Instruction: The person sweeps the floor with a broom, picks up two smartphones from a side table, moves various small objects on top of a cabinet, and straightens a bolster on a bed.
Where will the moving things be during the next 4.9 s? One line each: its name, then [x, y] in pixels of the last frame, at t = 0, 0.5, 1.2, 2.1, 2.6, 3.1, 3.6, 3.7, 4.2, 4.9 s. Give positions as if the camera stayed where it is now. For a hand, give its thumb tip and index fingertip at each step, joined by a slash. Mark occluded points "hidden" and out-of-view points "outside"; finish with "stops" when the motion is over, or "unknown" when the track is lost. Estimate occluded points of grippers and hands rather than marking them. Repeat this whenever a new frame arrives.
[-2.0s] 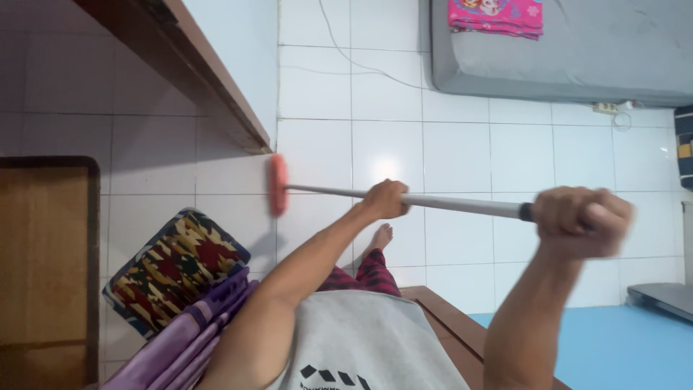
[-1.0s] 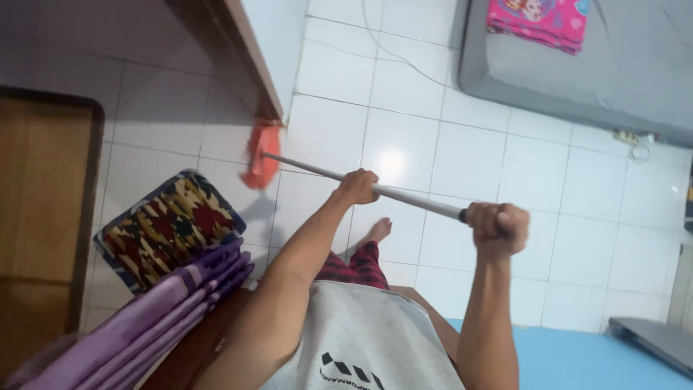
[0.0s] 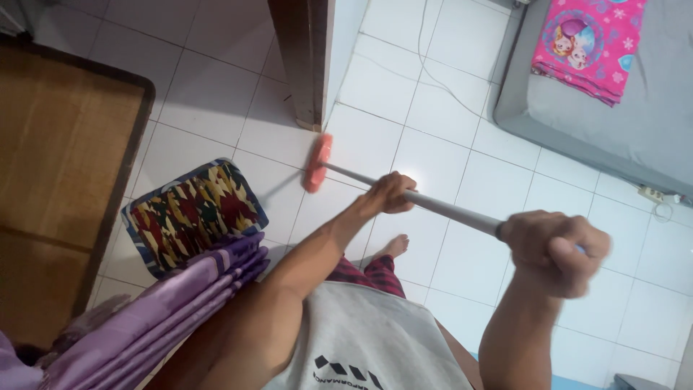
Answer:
broom with red head and grey handle: [370, 181] [317, 168] [379, 177] [289, 143] [268, 112] [262, 87] [203, 72] [204, 63] [203, 34] outside
left hand: [408, 196]/[399, 197] [350, 180]/[348, 179] [416, 193]/[411, 194] [329, 146]/[319, 154] [280, 96]/[277, 102] [270, 75]/[265, 79] [207, 53]/[206, 59] [204, 36]/[204, 45] [222, 11]/[214, 19] [177, 11]/[165, 15]
right hand: [561, 242]/[561, 258] [463, 203]/[467, 225] [586, 214]/[580, 237] [393, 217]/[415, 225] [247, 197]/[264, 192] [228, 78]/[250, 80] [202, 103]/[220, 93] [182, 103]/[197, 99] outside outside

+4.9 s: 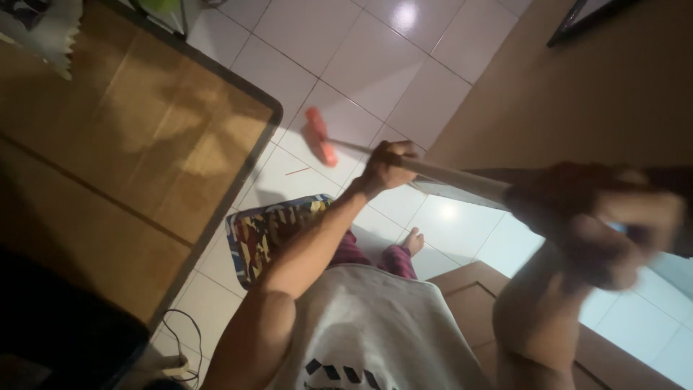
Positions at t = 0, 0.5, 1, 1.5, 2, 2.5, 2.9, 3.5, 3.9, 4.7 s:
broom with red head and grey handle: [374, 153] [431, 155] [346, 150] [447, 153] [483, 98] [418, 168] [418, 168] hidden hidden hidden
left hand: [416, 165]/[405, 169] [444, 161]/[441, 156] [397, 153]/[388, 159] [458, 162]/[450, 157] [489, 128]/[487, 106] [498, 249]/[494, 229] [649, 291]/[646, 272] outside outside outside
right hand: [594, 238]/[589, 245] [486, 229]/[487, 219] [585, 182]/[549, 166] [686, 367]/outside outside [683, 327]/outside [686, 364]/[691, 352] outside outside outside

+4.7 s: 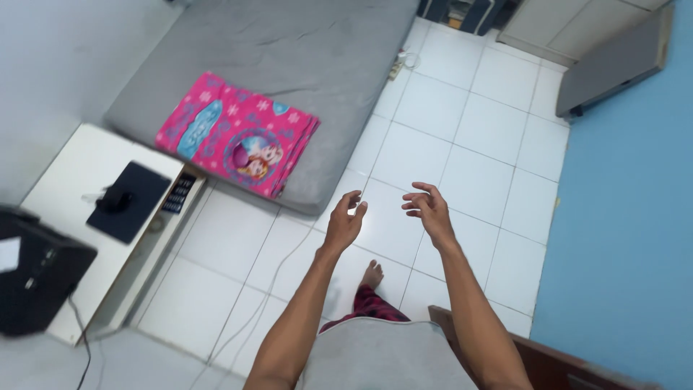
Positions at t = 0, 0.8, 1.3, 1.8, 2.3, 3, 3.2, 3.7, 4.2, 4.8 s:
left hand: [365, 203]/[359, 192] [428, 114]/[425, 111] [438, 59]/[436, 60] [468, 20]/[465, 23] outside outside outside outside outside outside
right hand: [417, 197]/[414, 186] [472, 115]/[468, 109] [473, 57]/[470, 54] [500, 17]/[495, 14] outside outside outside outside outside outside

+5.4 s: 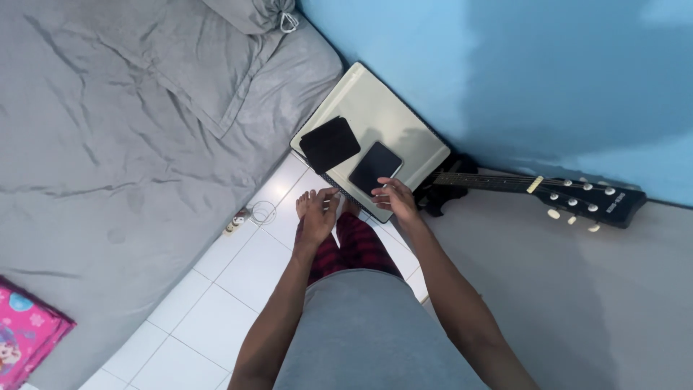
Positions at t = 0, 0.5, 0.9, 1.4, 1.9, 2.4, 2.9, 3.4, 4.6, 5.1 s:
left hand: [337, 198]/[336, 192] [350, 194]/[347, 188] [367, 198]/[369, 190] [360, 234]/[365, 227] [380, 283]/[387, 276] [408, 372]/[417, 366] outside outside outside outside
right hand: [387, 187]/[379, 181] [399, 176]/[391, 168] [424, 203]/[416, 192] [412, 273]/[412, 257] [409, 331]/[413, 311] outside outside outside outside outside

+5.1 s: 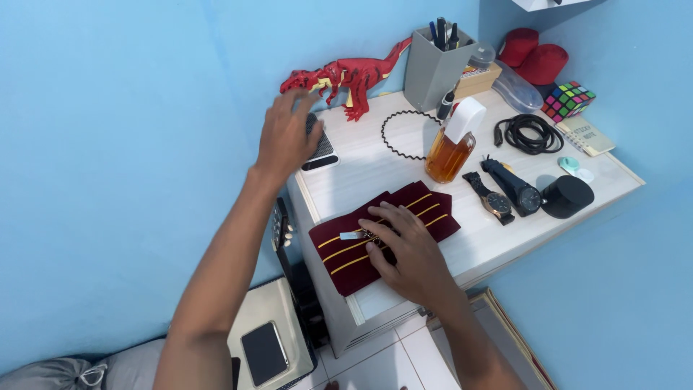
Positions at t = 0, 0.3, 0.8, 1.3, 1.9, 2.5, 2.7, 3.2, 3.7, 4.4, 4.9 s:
red toy dinosaur: [353, 74] [354, 72] [344, 77] stops
round black speaker: [567, 196] [567, 196] [567, 196] [567, 196] [567, 196] [567, 196] [567, 196] [567, 196] [558, 194] [558, 193] [582, 227]
left hand: [319, 124]/[315, 100] [303, 86]/[309, 74] [288, 95]/[296, 73] [296, 102]/[303, 66] [325, 140]/[314, 110] [380, 243]/[379, 217] [395, 261]/[397, 239] [507, 262]/[513, 246] [489, 241]/[487, 229] [485, 238]/[482, 233] [628, 253]/[585, 197]
right hand: [369, 248]/[363, 222] [370, 247]/[365, 222] [370, 248]/[365, 222] [370, 247]/[365, 221] [372, 245]/[369, 218] [382, 240]/[385, 205] [415, 239]/[414, 212] [551, 221]/[561, 202] [550, 209]/[573, 184] [550, 208]/[573, 182] [618, 222]/[576, 198]

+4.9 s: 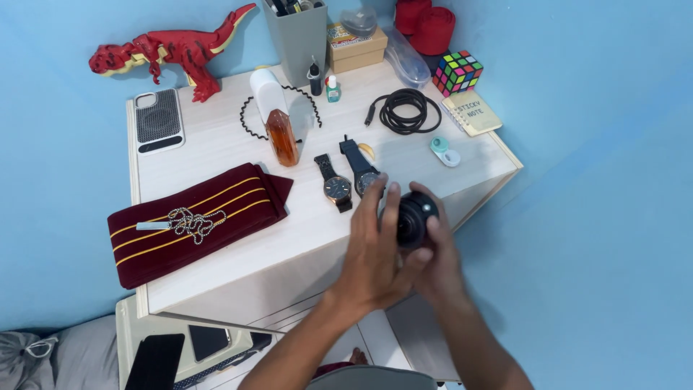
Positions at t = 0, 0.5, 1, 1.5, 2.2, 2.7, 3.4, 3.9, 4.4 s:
round black speaker: [413, 219] [423, 231] [448, 204] [419, 178] stops
green and white contact lens case: [445, 152] [445, 152] [445, 152] [445, 152] [453, 152] [472, 199] [472, 184] [452, 160] [452, 162]
left hand: [431, 251]/[394, 187] [413, 222]/[385, 171] [415, 232]/[423, 202] [418, 261]/[433, 260] [413, 259]/[420, 256] [448, 255]/[441, 216] [406, 223]/[401, 199] [345, 194]/[342, 179] [354, 197]/[350, 183]
right hand: [440, 216]/[421, 187] [414, 251]/[438, 207] [431, 220]/[466, 182] [397, 192]/[433, 145] [447, 170]/[461, 150] [454, 208]/[494, 203] [450, 193]/[497, 177] [430, 166]/[469, 138] [449, 166]/[474, 150]

